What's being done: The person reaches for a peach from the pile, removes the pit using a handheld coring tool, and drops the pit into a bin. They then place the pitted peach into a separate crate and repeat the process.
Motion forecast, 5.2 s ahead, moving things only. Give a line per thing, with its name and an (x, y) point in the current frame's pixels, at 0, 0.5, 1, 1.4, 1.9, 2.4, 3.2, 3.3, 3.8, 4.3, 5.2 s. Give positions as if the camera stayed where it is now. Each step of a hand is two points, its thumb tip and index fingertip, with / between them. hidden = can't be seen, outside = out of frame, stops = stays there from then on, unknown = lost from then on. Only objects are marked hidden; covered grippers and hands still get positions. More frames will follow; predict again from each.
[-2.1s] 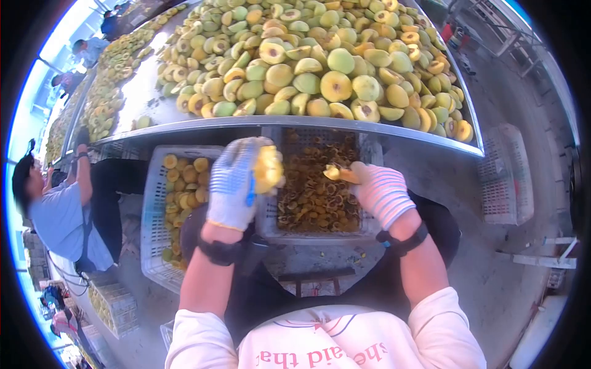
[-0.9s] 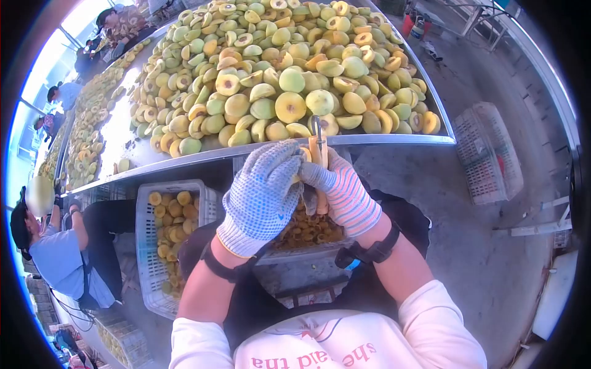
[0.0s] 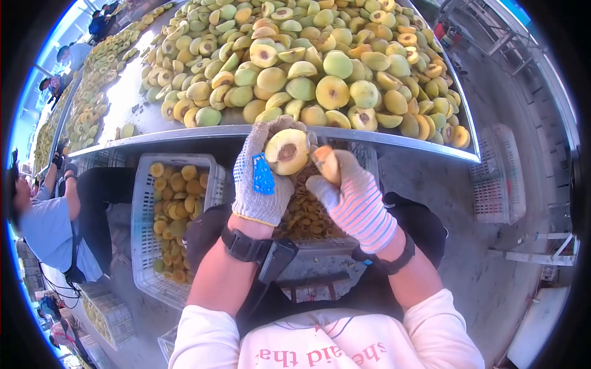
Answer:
wooden-handled coring tool: (325, 161) (313, 176) (320, 191) (355, 207) (337, 196) (358, 155) (309, 156) (314, 157) (333, 139) (333, 139) (311, 174)
yellow peach half: (287, 152) (300, 156) (321, 160) (300, 168) hidden hidden hidden hidden hidden hidden hidden
yellow-green peach half: (269, 115) (269, 115) (269, 115) (269, 115) (269, 115) (272, 113) (282, 149) (288, 150) (312, 165) (311, 162) (285, 164)
peach pit with yellow flesh: (287, 152) (301, 156) (319, 166) (335, 176) hidden hidden hidden hidden hidden hidden hidden
left hand: (258, 126)/(288, 121) (283, 129)/(302, 123) (313, 136)/(327, 137) (270, 126)/(313, 132) (228, 120)/(209, 112) (271, 131)/(270, 110) (261, 133)/(278, 117) (266, 138)/(280, 121) (307, 155)/(312, 135) (303, 153)/(308, 132) (270, 134)/(286, 128)
right hand: (308, 181)/(323, 157) (301, 198)/(314, 180) (312, 225)/(306, 219) (356, 246)/(348, 237) (339, 218)/(345, 200) (341, 175)/(345, 166) (293, 178)/(308, 158) (294, 178)/(312, 156) (317, 153)/(336, 144) (316, 155)/(332, 142) (301, 199)/(316, 186)

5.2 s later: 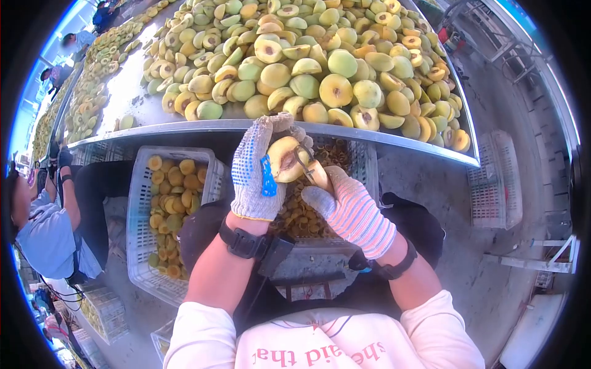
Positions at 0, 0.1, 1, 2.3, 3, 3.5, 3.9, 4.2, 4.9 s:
wooden-handled coring tool: (314, 171) (313, 173) (311, 179) (341, 186) (343, 179) (348, 162) (309, 167) (304, 167) (309, 176)
yellow peach half: hidden hidden hidden hidden hidden (244, 94) (282, 150) (283, 148) (295, 151)
left hand: (274, 129)/(290, 124) (279, 130)/(292, 125) (273, 121)/(299, 117) (188, 133)/(179, 126) (268, 113)/(246, 93) (256, 83)/(254, 84) (262, 130)/(286, 120) (272, 128)/(288, 120) (303, 135)/(308, 124)
right hand: (303, 195)/(318, 183) (302, 196)/(318, 184) (292, 205)/(303, 184) (335, 215)/(344, 193) (334, 203)/(343, 187) (334, 186)/(347, 169) (294, 195)/(314, 176) (292, 189)/(309, 173) (297, 203)/(304, 185)

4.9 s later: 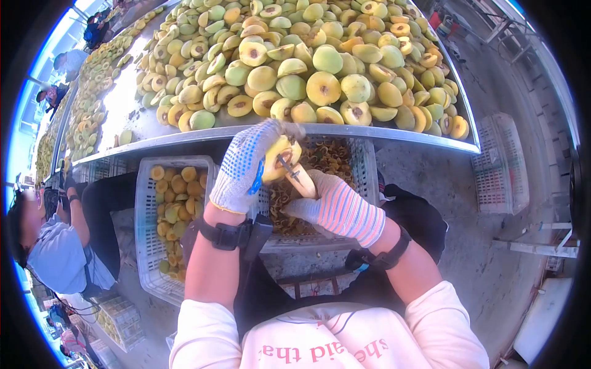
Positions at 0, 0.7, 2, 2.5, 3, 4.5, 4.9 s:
wooden-handled coring tool: (298, 179) (313, 188) (348, 157) (305, 163) (291, 166) (298, 196) (321, 195)
yellow peach half: (280, 157) (296, 150) hidden hidden hidden hidden hidden
pale yellow peach half: (283, 110) (283, 110) (270, 98) (280, 145) (270, 148) (299, 168) (270, 150)
peach pit with yellow flesh: hidden hidden (272, 96) (280, 145) (269, 147) hidden (322, 174)
left hand: (286, 141)/(292, 128) (264, 111)/(312, 123) (276, 95)/(270, 85) (258, 122)/(281, 113) (249, 127)/(268, 118) (294, 141)/(312, 142) (235, 113)/(281, 119)
right hand: (287, 207)/(295, 188) (313, 227)/(312, 221) (335, 179)/(349, 162) (289, 186)/(308, 172) (277, 186)/(301, 172) (288, 232)/(290, 230) (314, 228)/(319, 225)

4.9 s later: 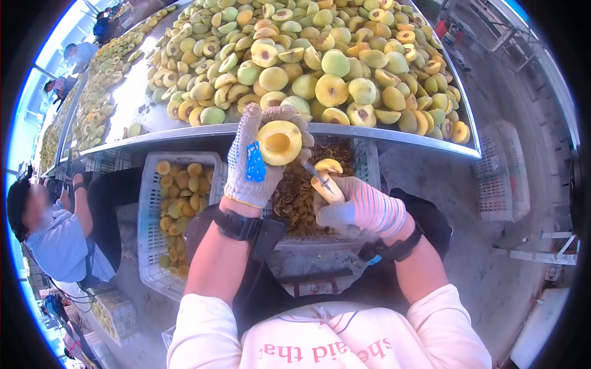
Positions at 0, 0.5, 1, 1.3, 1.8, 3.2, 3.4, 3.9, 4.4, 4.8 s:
wooden-handled coring tool: (326, 187) (329, 190) (325, 164) (295, 168) (291, 169) (343, 162) (322, 161) (306, 162) (308, 162) (305, 173)
yellow peach half: (248, 101) (248, 101) (262, 124) (264, 154) (274, 148) hidden hidden hidden hidden hidden
golden peach half: (273, 101) (273, 101) hidden hidden hidden (268, 97) (285, 140) (287, 142) (291, 144) (294, 147)
left hand: (249, 107)/(291, 114) (243, 107)/(228, 97) (258, 121)/(260, 106) (248, 130)/(266, 119) (251, 120)/(277, 123) (267, 92)/(265, 79) (259, 116)/(287, 116) (271, 123)/(289, 117) (276, 127)/(290, 120) (275, 124)/(292, 122)
right hand: (319, 218)/(324, 217) (327, 215)/(335, 196) (309, 191)/(321, 178) (281, 193)/(295, 177) (283, 189)/(296, 176) (334, 184)/(346, 171) (308, 186)/(322, 170) (292, 181)/(302, 166) (299, 183)/(311, 167) (290, 196)/(296, 181)

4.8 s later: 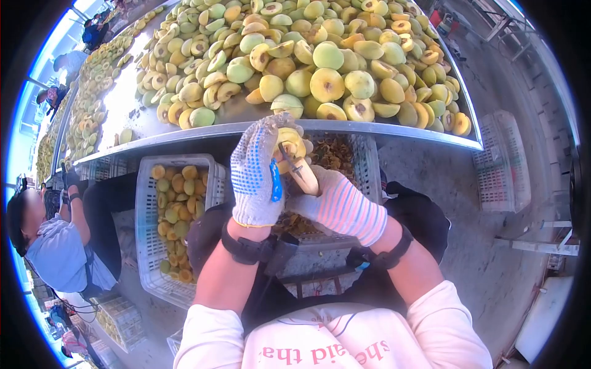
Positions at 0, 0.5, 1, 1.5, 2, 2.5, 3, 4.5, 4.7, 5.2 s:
wooden-handled coring tool: (302, 175) (310, 187) (342, 186) (340, 166) (296, 168) (288, 183) (305, 189) (349, 193) (352, 180) (305, 171)
golden peach half: (288, 149) (305, 151) hidden hidden hidden hidden hidden hidden hidden hidden
yellow-green peach half: hidden hidden hidden (244, 87) (273, 150) (275, 158) (302, 158) hidden hidden hidden
yellow peach half: hidden hidden hidden (282, 109) (282, 109) (282, 109) (282, 109) (282, 109) (283, 117) (283, 152)
peach pit with yellow flesh: hidden hidden hidden (282, 108) (282, 108) (282, 108) (282, 108) hidden hidden (286, 153)
left hand: (266, 125)/(285, 120) (278, 116)/(319, 122) (209, 132)/(195, 124) (234, 72)/(245, 76) (249, 131)/(267, 122) (270, 148)/(271, 126) (293, 126)/(309, 136) (281, 109)/(258, 99) (304, 109)/(279, 90) (260, 126)/(277, 120)
right hand: (287, 201)/(293, 184) (311, 227)/(307, 221) (345, 208)/(356, 191) (336, 187)/(350, 173) (288, 190)/(304, 173) (279, 208)/(288, 194) (293, 219)/(297, 219) (356, 210)/(362, 196) (358, 196)/(365, 183) (291, 200)/(305, 176)

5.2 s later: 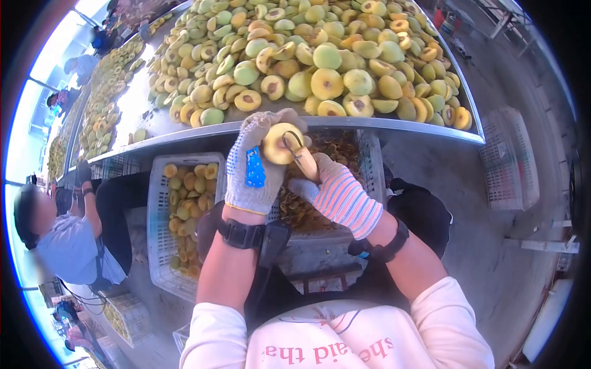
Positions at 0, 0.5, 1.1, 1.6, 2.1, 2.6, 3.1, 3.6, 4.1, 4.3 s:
wooden-handled coring tool: (304, 161) (285, 168) (295, 175) (317, 187) (324, 186) (319, 157) (299, 162) (295, 167) (294, 170) (301, 165)
yellow peach half: (283, 143) (266, 144) (291, 146) (275, 149) hidden hidden hidden hidden hidden hidden
golden peach half: (248, 100) (248, 100) (248, 100) (248, 100) (248, 100) (284, 129) (274, 140) (276, 144) (277, 144) (283, 139)
peach pit with yellow flesh: (284, 143) (264, 144) (286, 147) (299, 172) hidden hidden hidden hidden hidden hidden
left hand: (260, 119)/(276, 114) (241, 119)/(258, 109) (277, 117)/(293, 125) (245, 113)/(282, 125) (241, 99)/(223, 93) (287, 133)/(286, 104) (243, 119)/(271, 112) (256, 129)/(264, 117) (258, 135)/(268, 117) (256, 119)/(275, 111)
right hand: (290, 187)/(305, 167) (271, 189)/(281, 178) (280, 199)/(284, 195) (311, 225)/(312, 221) (332, 199)/(341, 186) (312, 182)/(323, 158) (290, 190)/(300, 170) (280, 189)/(288, 177) (281, 199)/(281, 192) (291, 187)/(297, 174)

